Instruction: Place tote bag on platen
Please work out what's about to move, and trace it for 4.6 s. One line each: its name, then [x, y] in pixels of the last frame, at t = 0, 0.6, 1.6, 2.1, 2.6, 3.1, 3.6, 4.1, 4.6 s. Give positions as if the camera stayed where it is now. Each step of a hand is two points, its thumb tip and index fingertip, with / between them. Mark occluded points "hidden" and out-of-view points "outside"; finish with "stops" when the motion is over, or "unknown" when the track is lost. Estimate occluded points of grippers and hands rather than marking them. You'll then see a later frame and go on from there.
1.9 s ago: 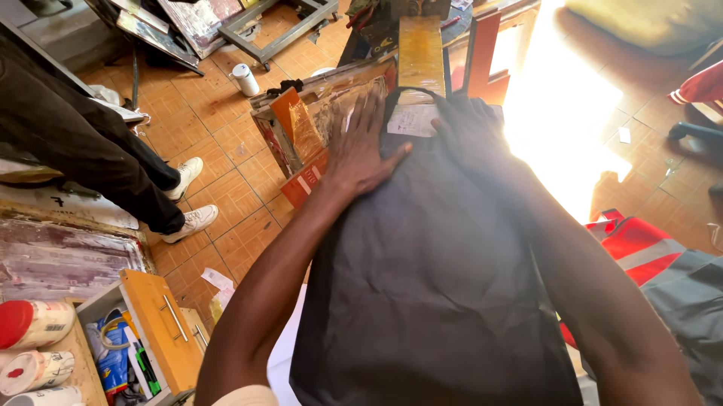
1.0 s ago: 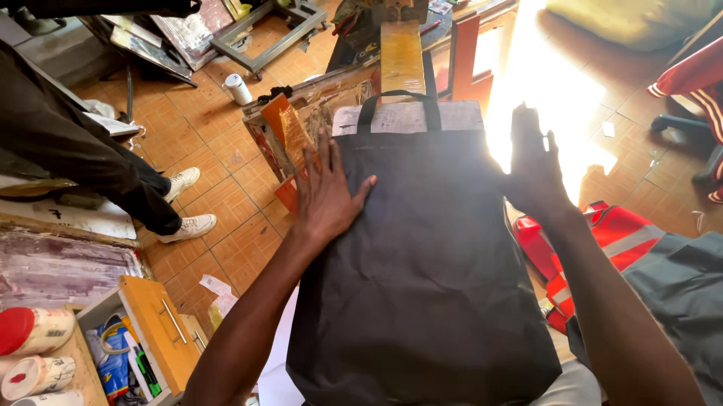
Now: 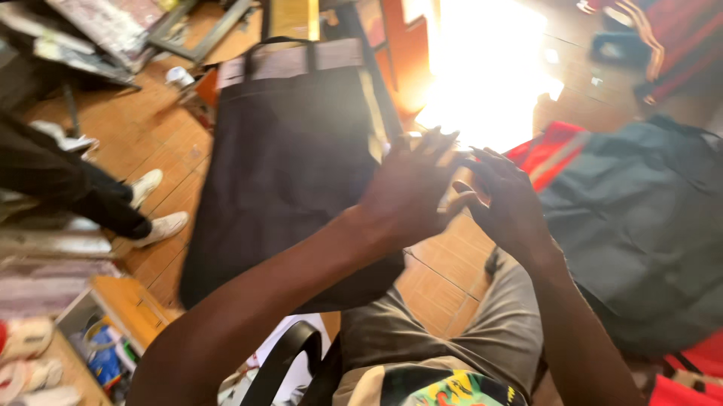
black tote bag: [633, 237] [658, 229] [701, 241] [636, 313] [420, 321] [373, 254] [379, 206] [386, 191] [380, 176]
left hand: [469, 198]/[467, 156] [612, 254]/[634, 232] [705, 223]/outside [618, 312]/[588, 276] [341, 297]/[332, 295] [287, 162]/[285, 167] [286, 97]/[277, 107] [278, 99]/[279, 100] [276, 119]/[275, 146]
right hand: [456, 191]/[462, 167] [621, 248]/[654, 237] outside outside [463, 228]/[467, 224] [438, 127]/[443, 130] [427, 71]/[443, 80] [448, 74]/[446, 79] [436, 90]/[438, 92]

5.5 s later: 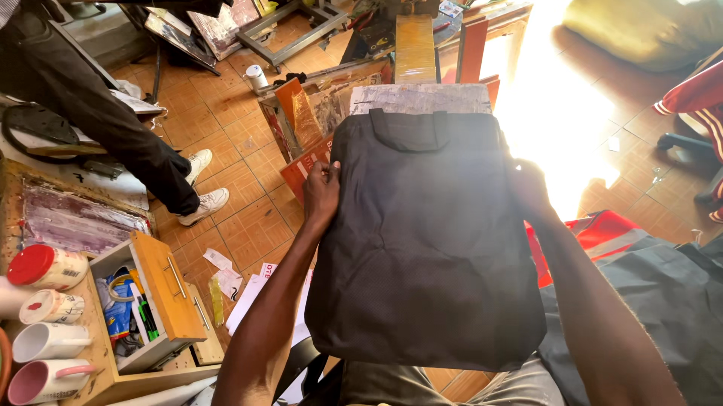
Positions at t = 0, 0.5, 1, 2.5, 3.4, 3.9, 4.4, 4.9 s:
black tote bag: [423, 237] [421, 238] [415, 233] [407, 233] [408, 244] [395, 243] [407, 243] [411, 241]
left hand: [335, 163]/[334, 172] [330, 160]/[331, 169] [328, 159]/[330, 169] [345, 158]/[339, 146] [392, 154]/[384, 121] [386, 150]/[379, 119] [396, 150]/[384, 117] [398, 155]/[386, 121]
right hand: [508, 168]/[507, 169] [499, 166]/[496, 170] [492, 171]/[493, 173] [483, 168]/[488, 161] [414, 110]/[420, 84] [397, 161]/[408, 122] [437, 144]/[455, 114] [431, 163]/[448, 129]

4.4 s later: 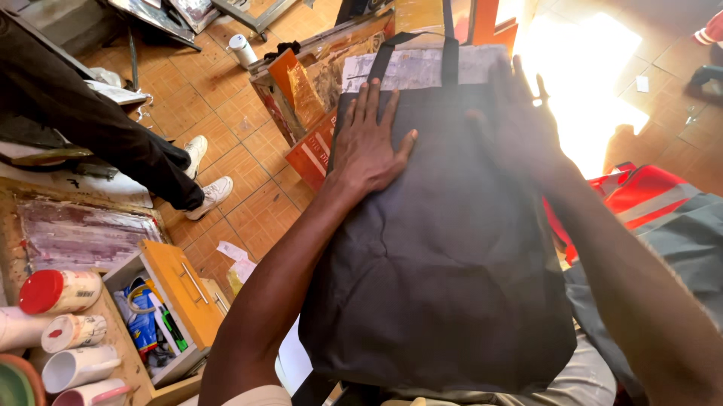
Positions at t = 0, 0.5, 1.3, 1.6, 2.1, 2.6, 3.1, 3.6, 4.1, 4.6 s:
black tote bag: [435, 237] [440, 234] [431, 231] [428, 235] [412, 233] [384, 202] stops
black tote bag: hidden hidden [687, 294] [687, 294] [687, 294] [687, 294] [687, 294] [697, 340] [647, 353] [621, 359]
left hand: [414, 130]/[395, 89] [416, 136]/[398, 95] [390, 162]/[369, 117] [426, 196]/[400, 131] [375, 285]/[351, 222] outside/[587, 378] [691, 327]/[703, 306] [661, 345]/[682, 318] [664, 279]/[669, 257] [571, 258]/[571, 250]
right hand: [463, 118]/[482, 77] [458, 142]/[473, 97] [446, 159]/[465, 110] [437, 161]/[456, 111] [428, 157]/[445, 113] [516, 193]/[522, 156] [690, 310]/[710, 295] outside outside [665, 293]/[660, 285]

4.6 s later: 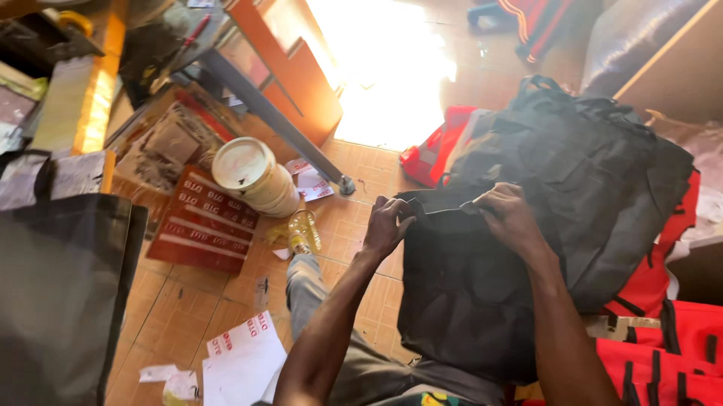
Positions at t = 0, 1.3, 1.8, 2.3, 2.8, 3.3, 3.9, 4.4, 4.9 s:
black tote bag: [469, 288] [377, 401] outside outside [318, 380] [296, 241] [308, 261] [274, 281] [269, 282]
left hand: [414, 220]/[409, 213] [324, 317]/[332, 302] [277, 335]/[270, 330] outside [203, 347]/[196, 351] [159, 223]/[162, 227] [142, 222]/[156, 222] [167, 316]/[177, 335] [166, 331]/[183, 334]
right hand: [482, 212]/[474, 208] [453, 298]/[437, 286] [453, 269]/[465, 263] [385, 337]/[391, 327] [407, 221]/[421, 221] [325, 124]/[343, 115] [340, 102]/[343, 89] [347, 178]/[366, 197] [353, 201]/[366, 224]

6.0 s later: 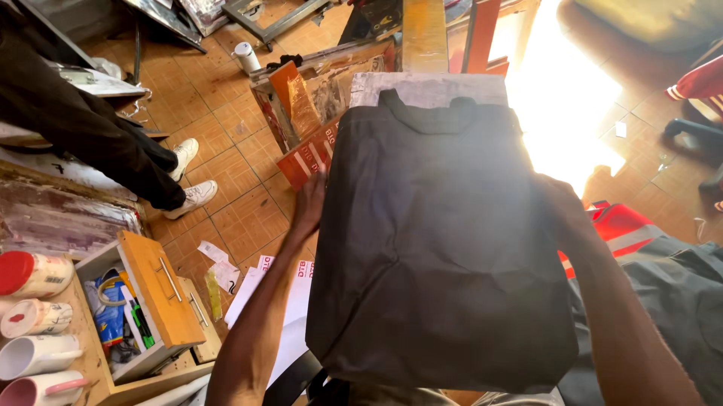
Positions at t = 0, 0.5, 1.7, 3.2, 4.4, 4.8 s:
black tote bag: [438, 242] [431, 234] [422, 232] [415, 234] [420, 240] [404, 236]
left hand: [321, 166]/[333, 179] [320, 162]/[316, 176] [315, 181]/[316, 209] [399, 211]/[389, 169] [381, 159]/[380, 123] [383, 160]/[371, 122]
right hand: [530, 193]/[530, 196] [522, 173]/[514, 180] [515, 190]/[516, 193] [417, 227]/[417, 188] [401, 172]/[396, 137] [452, 163]/[462, 117]

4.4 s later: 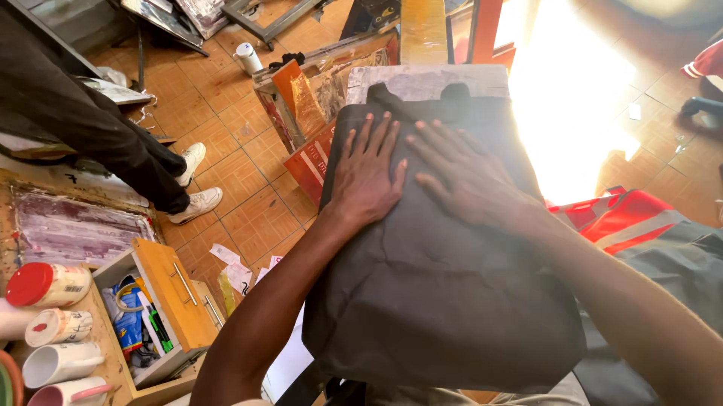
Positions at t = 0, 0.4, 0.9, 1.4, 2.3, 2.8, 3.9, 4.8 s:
black tote bag: [441, 242] [425, 239] [411, 236] [414, 237] [376, 237] [281, 202] hidden hidden
black tote bag: [672, 282] [672, 282] [672, 282] [672, 282] [672, 282] [672, 282] [685, 368] outside
left hand: [400, 162]/[397, 125] [403, 163]/[388, 125] [399, 163]/[379, 119] [397, 269]/[393, 211] [297, 321]/[287, 241] [616, 355]/[631, 329] [624, 302]/[653, 288] [545, 317]/[555, 322]
right hand: [421, 175]/[414, 139] [474, 164]/[483, 116] [433, 355]/[397, 311] [409, 287]/[381, 237] [488, 340]/[463, 288] [600, 305]/[595, 286] [709, 356]/[720, 348] [658, 354]/[660, 364]

